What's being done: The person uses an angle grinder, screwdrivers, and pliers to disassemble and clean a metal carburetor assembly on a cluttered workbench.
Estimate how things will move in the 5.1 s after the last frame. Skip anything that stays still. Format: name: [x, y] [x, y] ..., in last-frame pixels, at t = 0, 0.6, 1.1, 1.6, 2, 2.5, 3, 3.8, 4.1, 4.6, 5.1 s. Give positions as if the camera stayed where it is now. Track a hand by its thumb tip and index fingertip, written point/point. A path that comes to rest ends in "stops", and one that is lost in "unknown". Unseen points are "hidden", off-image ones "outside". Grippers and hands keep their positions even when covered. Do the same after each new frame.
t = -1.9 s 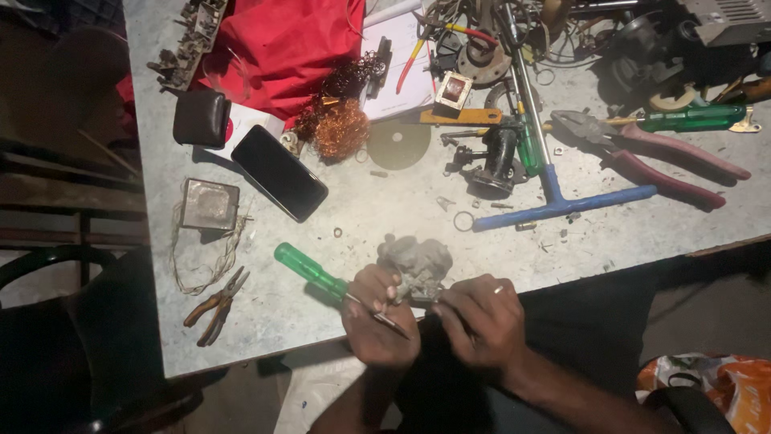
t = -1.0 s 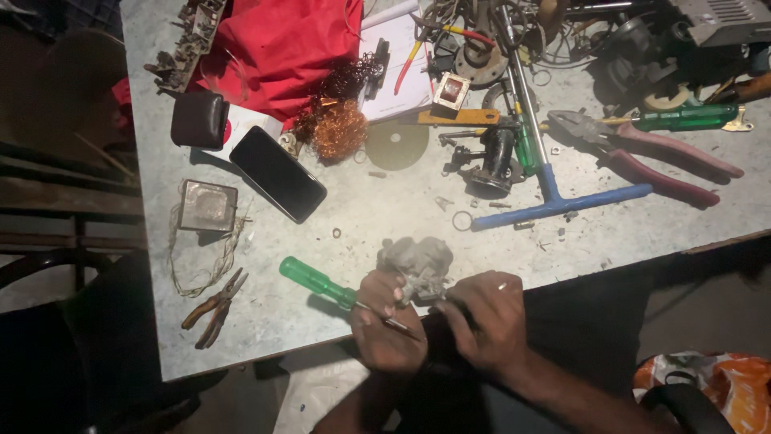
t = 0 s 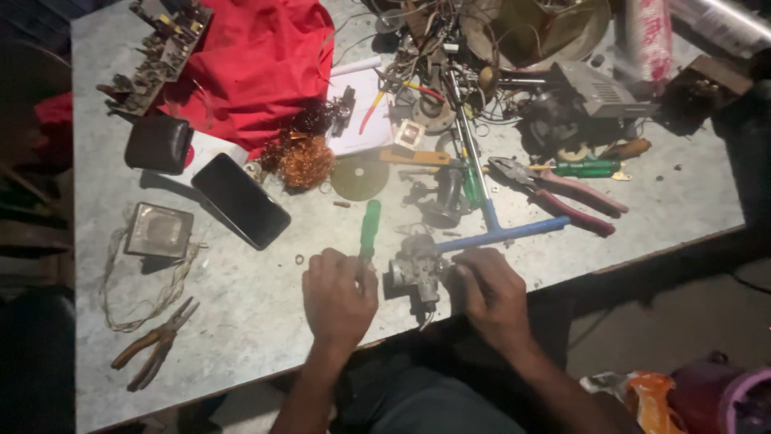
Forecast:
green-handled screwdriver: [365, 254] [404, 244] stops
grey metal carburetor: [420, 270] [423, 272] [417, 271] [470, 264] [625, 241] [730, 191] [722, 197] [722, 197] [722, 197] [720, 196] [740, 198]
left hand: [369, 267]/[362, 269] [430, 310]/[421, 236] [414, 295]/[412, 233] [473, 302]/[458, 228] [635, 270]/[634, 221] [742, 212]/[726, 156] outside outside outside [715, 222]/[733, 165] [728, 224]/[728, 164]
right hand: [463, 268]/[462, 260] [645, 278]/[666, 262] [753, 166]/outside outside outside outside outside outside outside outside outside

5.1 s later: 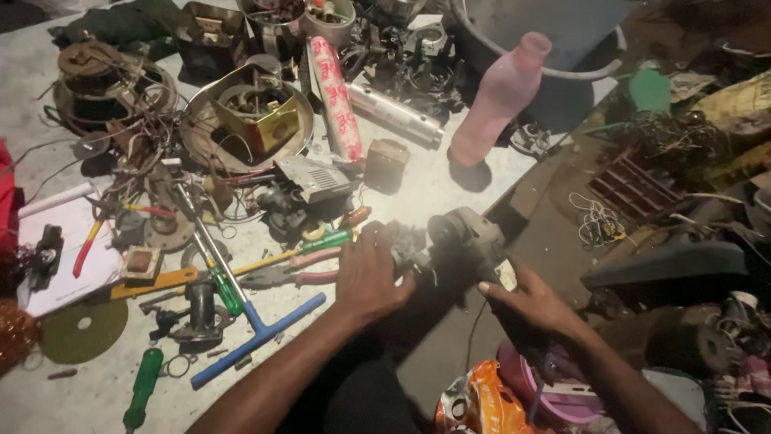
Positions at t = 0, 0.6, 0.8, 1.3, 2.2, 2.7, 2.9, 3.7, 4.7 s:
left hand: [409, 270]/[389, 227] [412, 265]/[389, 223] [412, 266]/[388, 223] [415, 268]/[393, 227] [413, 259]/[401, 238] [422, 263]/[401, 235] [418, 262]/[405, 241] [413, 260]/[402, 249] [419, 268]/[396, 236]
right hand: [486, 287]/[486, 268] [486, 287]/[495, 245] [483, 285]/[488, 248] [487, 286]/[497, 250] [483, 285]/[492, 247] [487, 287]/[493, 255] [489, 285]/[495, 245] [484, 284]/[483, 269] [487, 289]/[492, 262]

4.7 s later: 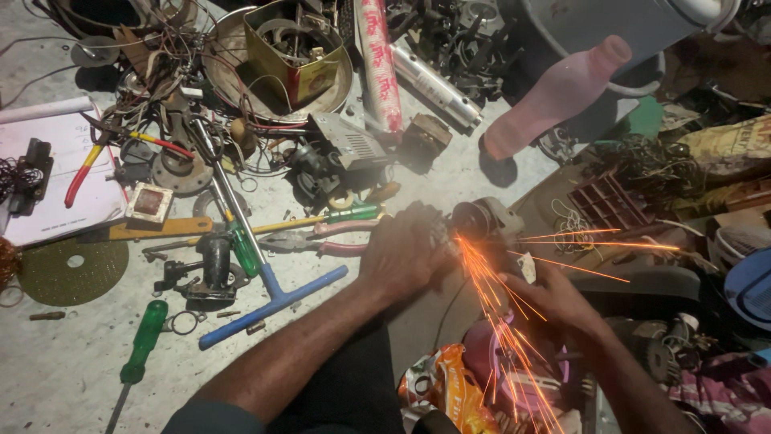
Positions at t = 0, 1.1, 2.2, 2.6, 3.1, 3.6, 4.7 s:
dark angle grinder: [508, 263] [509, 261] [552, 286] [556, 287] [551, 285] [530, 254] [490, 183]
left hand: [453, 251]/[433, 214] [442, 243]/[432, 208] [437, 252]/[432, 204] [432, 255]/[436, 203] [429, 258]/[438, 202] [433, 252]/[431, 199] [435, 250]/[428, 200]
right hand: [504, 281]/[509, 254] [503, 279]/[512, 246] [530, 296]/[534, 283] [529, 297]/[529, 291] [565, 282]/[526, 293] [503, 271]/[508, 244] [491, 181]/[495, 177]

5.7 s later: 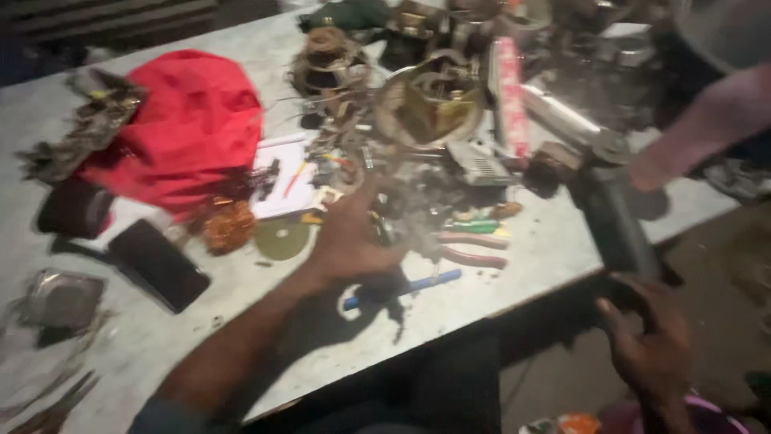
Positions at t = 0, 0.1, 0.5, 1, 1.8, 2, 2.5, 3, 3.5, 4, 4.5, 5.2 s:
grey metal carburetor: [406, 219] [350, 223] [279, 242] [275, 245] [212, 372] [209, 370] [211, 367] [212, 379] [229, 364] [213, 321] [265, 293] [263, 309]
olive-green cutting disc: [281, 235] hidden hidden hidden [271, 237] [265, 236] [229, 141] [186, 120] stops
left hand: [412, 241]/[398, 181] [362, 243]/[348, 188] [282, 255]/[275, 216] [275, 262]/[272, 229] [230, 390]/[182, 357] [230, 388]/[181, 354] [227, 385]/[182, 360] [229, 383]/[190, 366] [244, 382]/[189, 338] [232, 341]/[162, 321] [267, 320]/[219, 276] [258, 329]/[224, 283]
right hand: [602, 303]/[616, 280] [579, 305]/[595, 285] [548, 308]/[562, 290] [549, 319]/[560, 292] [275, 263]/[282, 261] [256, 271]/[253, 262] [230, 134]/[236, 132] [291, 313]/[256, 294] outside [343, 380]/[322, 347] [333, 300]/[323, 293] [310, 314]/[303, 327]

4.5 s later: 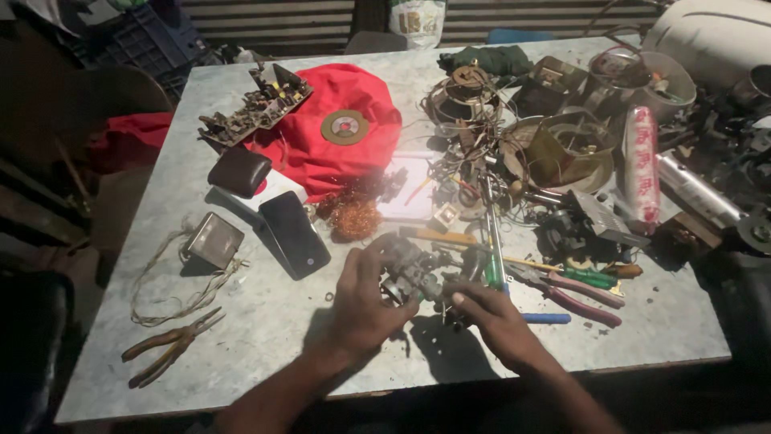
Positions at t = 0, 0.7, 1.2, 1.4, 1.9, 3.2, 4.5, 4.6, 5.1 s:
grey metal carburetor: [408, 275] [404, 288] [405, 290] [404, 290] [380, 275] [384, 277] [392, 289] [383, 288] [347, 299]
left hand: [415, 296]/[393, 248] [404, 302]/[395, 255] [411, 307]/[396, 262] [410, 306]/[395, 257] [376, 276]/[375, 262] [380, 282]/[384, 267] [409, 323]/[383, 272] [401, 317]/[377, 273] [317, 278]/[358, 264]
right hand: [457, 298]/[444, 291] [436, 305]/[423, 316] [438, 311]/[420, 315] [438, 309]/[419, 317] [441, 330]/[424, 320] [435, 339]/[425, 328] [407, 362]/[392, 351] [406, 381]/[396, 363] [414, 375]/[412, 364]

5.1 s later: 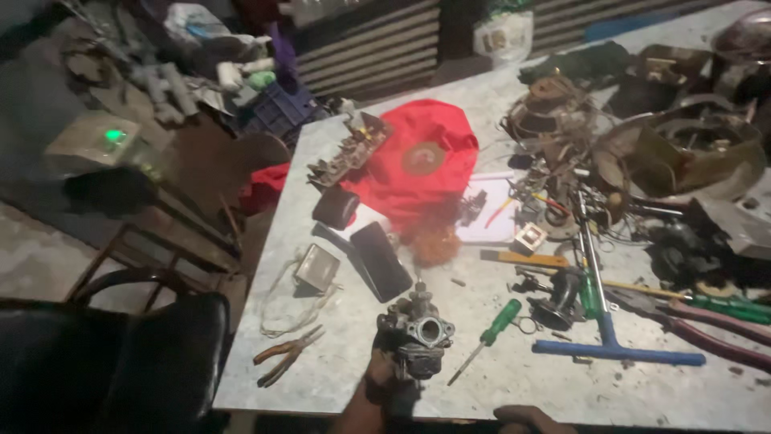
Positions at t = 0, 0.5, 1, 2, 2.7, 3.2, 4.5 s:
green-handled screwdriver: [488, 338] [488, 338] [488, 338] [488, 338] [488, 338] [498, 329] [521, 387]
grey metal carburetor: [416, 336] [443, 336] [451, 347] [467, 350] [457, 352] [458, 341] [463, 348]
left hand: [386, 315]/[428, 301] [440, 369]/[439, 313] [461, 384]/[453, 331] [474, 381]/[473, 335] [462, 389]/[466, 328] [466, 380]/[456, 323] [476, 381]/[465, 316]
right hand: [502, 424]/[500, 410] [549, 426]/[551, 403] [524, 401]/[500, 373] [625, 390]/[618, 350] [696, 362]/[703, 336] [516, 323]/[507, 311] outside/[514, 368]

